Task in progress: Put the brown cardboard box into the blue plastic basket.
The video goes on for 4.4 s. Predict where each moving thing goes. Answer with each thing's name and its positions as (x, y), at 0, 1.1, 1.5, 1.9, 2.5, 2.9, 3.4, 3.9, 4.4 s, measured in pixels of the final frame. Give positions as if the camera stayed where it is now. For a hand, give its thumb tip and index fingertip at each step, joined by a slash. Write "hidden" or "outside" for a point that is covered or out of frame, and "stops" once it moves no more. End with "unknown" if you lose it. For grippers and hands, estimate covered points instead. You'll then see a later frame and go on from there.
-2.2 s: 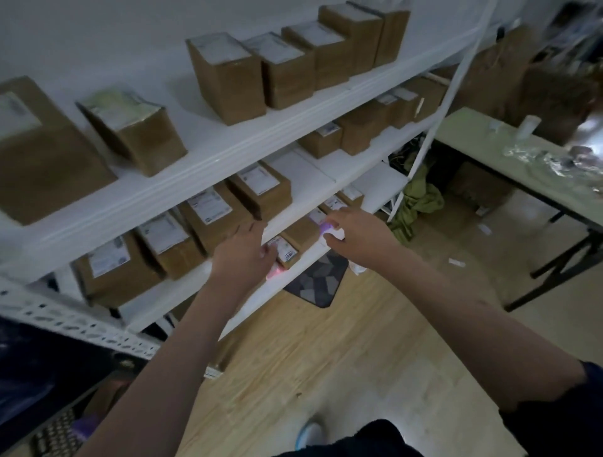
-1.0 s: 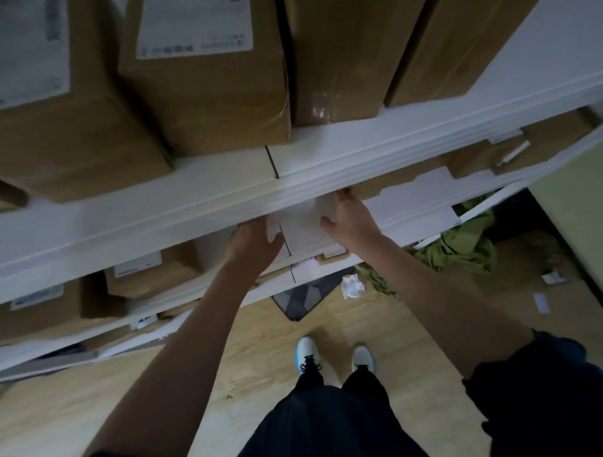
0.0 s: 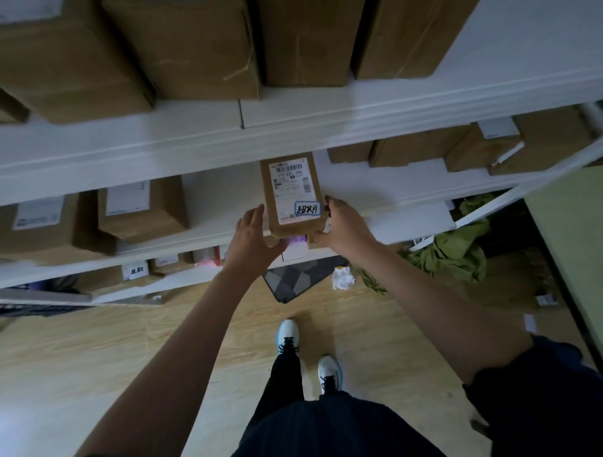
brown cardboard box with blue-outlined sticker: (293, 194) (298, 273) (191, 299) outside outside outside outside outside outside
left hand: (288, 241)/(267, 206) (299, 324)/(269, 279) (204, 353)/(173, 303) outside outside outside outside outside outside
right hand: (308, 235)/(317, 213) (327, 318)/(336, 263) (238, 340)/(235, 282) outside outside outside outside outside outside

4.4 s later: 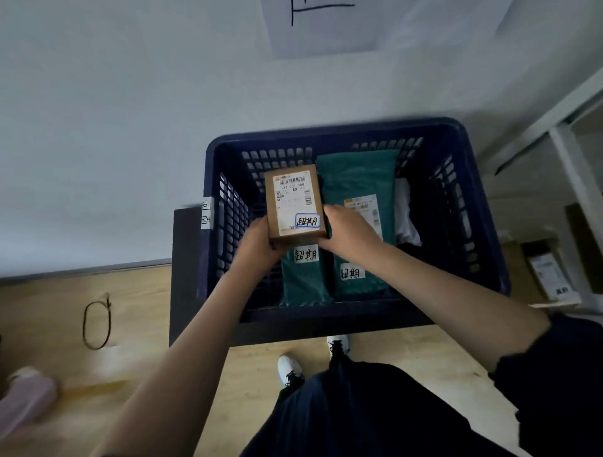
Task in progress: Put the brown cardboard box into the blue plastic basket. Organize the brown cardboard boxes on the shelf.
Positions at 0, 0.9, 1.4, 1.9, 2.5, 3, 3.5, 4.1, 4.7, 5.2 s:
left hand: (289, 246)/(282, 225) (274, 240)/(265, 213) (276, 262)/(261, 227) (346, 342)/(334, 301) outside outside outside outside outside outside
right hand: (313, 241)/(316, 220) (322, 237)/(329, 216) (351, 251)/(360, 218) (423, 357)/(432, 322) outside outside outside outside outside outside

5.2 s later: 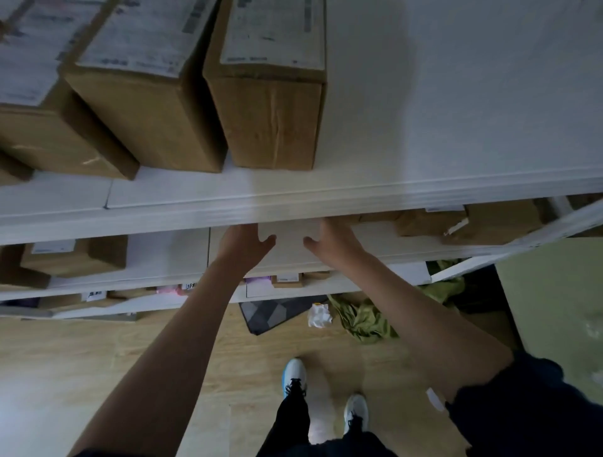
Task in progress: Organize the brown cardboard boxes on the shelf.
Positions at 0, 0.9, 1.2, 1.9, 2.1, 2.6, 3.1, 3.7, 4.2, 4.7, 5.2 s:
narrow brown cardboard box with white label: (295, 215) (292, 247) (295, 243) (319, 260) (306, 250) (291, 242) (284, 242) (267, 245) (287, 290) (290, 296) (224, 247)
left hand: (272, 236)/(256, 214) (292, 292)/(277, 267) (301, 281)/(280, 243) (331, 312)/(298, 262) (313, 299)/(283, 258) (287, 286)/(263, 250) (275, 290)/(255, 247) (269, 291)/(250, 252) (296, 346)/(268, 291) (301, 350)/(275, 299) (231, 291)/(208, 253)
right hand: (303, 238)/(314, 217) (310, 278)/(315, 258) (301, 279)/(313, 239) (336, 297)/(344, 253) (323, 289)/(326, 247) (318, 291)/(324, 281) (311, 289)/(312, 287) (279, 293)/(286, 264) (300, 338)/(313, 281) (303, 344)/(314, 287) (233, 294)/(251, 248)

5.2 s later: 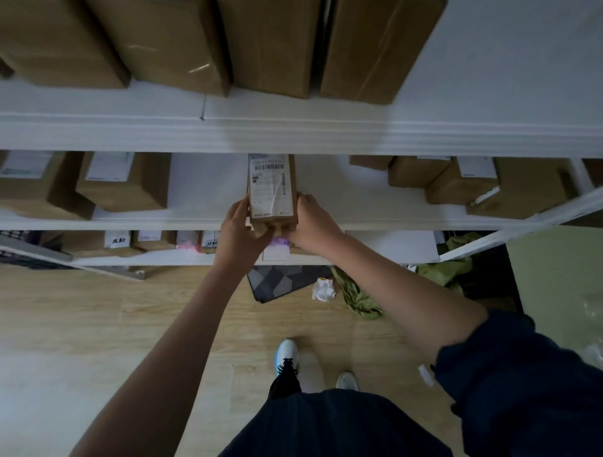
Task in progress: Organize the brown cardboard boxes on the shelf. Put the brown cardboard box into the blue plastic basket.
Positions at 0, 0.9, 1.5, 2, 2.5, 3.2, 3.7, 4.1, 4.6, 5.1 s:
narrow brown cardboard box with white label: (272, 190) (230, 182) stops
brown cardboard box with handwriting on label: (370, 162) (370, 162) (369, 170) (369, 177) (370, 204) (341, 200) (336, 194) (327, 203) (329, 197) (352, 244)
left hand: (275, 233)/(255, 196) (258, 258)/(254, 251) (345, 183)/(334, 171) (361, 192)/(347, 174) (361, 258)/(345, 215) (326, 254)/(311, 226) (321, 235)/(314, 188) (325, 252)/(313, 226) (321, 242)/(311, 196) (367, 293)/(335, 238)
right hand: (275, 237)/(292, 197) (341, 209)/(354, 190) (370, 186)/(392, 172) (371, 188)/(388, 169) (374, 253)/(383, 237) (362, 239)/(369, 220) (337, 246)/(340, 244) (342, 255)/(348, 228) (326, 241)/(334, 207) (353, 290)/(370, 229)

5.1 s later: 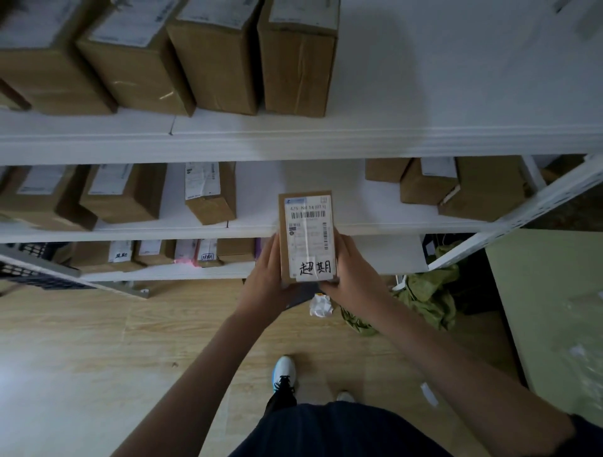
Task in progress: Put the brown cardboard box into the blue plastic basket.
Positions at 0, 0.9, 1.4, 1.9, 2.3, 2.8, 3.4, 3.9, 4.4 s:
brown cardboard box with handwriting on label: (307, 237) (217, 300) outside outside outside outside outside outside outside
left hand: (319, 280)/(295, 234) (229, 355)/(194, 310) outside outside outside outside outside outside outside
right hand: (312, 281)/(326, 225) (241, 351)/(227, 294) outside outside outside outside outside outside outside

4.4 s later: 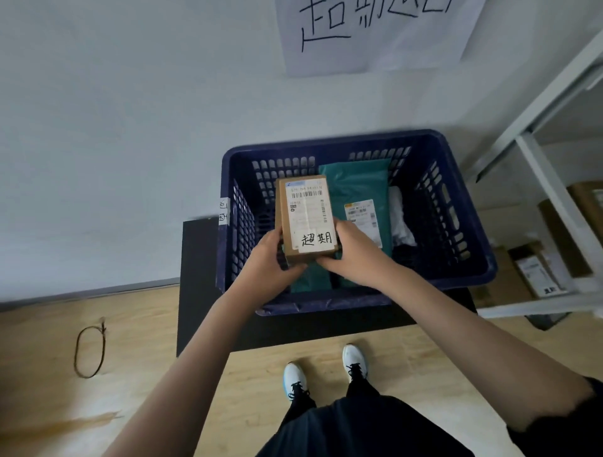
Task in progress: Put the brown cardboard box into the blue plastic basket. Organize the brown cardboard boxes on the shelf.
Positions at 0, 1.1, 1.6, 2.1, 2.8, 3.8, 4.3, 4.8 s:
brown cardboard box with handwriting on label: (307, 218) (290, 193) (290, 193) (290, 193) hidden hidden hidden hidden
left hand: (307, 264)/(299, 228) (278, 257)/(263, 231) (388, 301)/(386, 275) outside outside outside unknown
right hand: (316, 262)/(313, 225) (338, 252)/(350, 211) (465, 308)/(473, 279) outside outside outside unknown

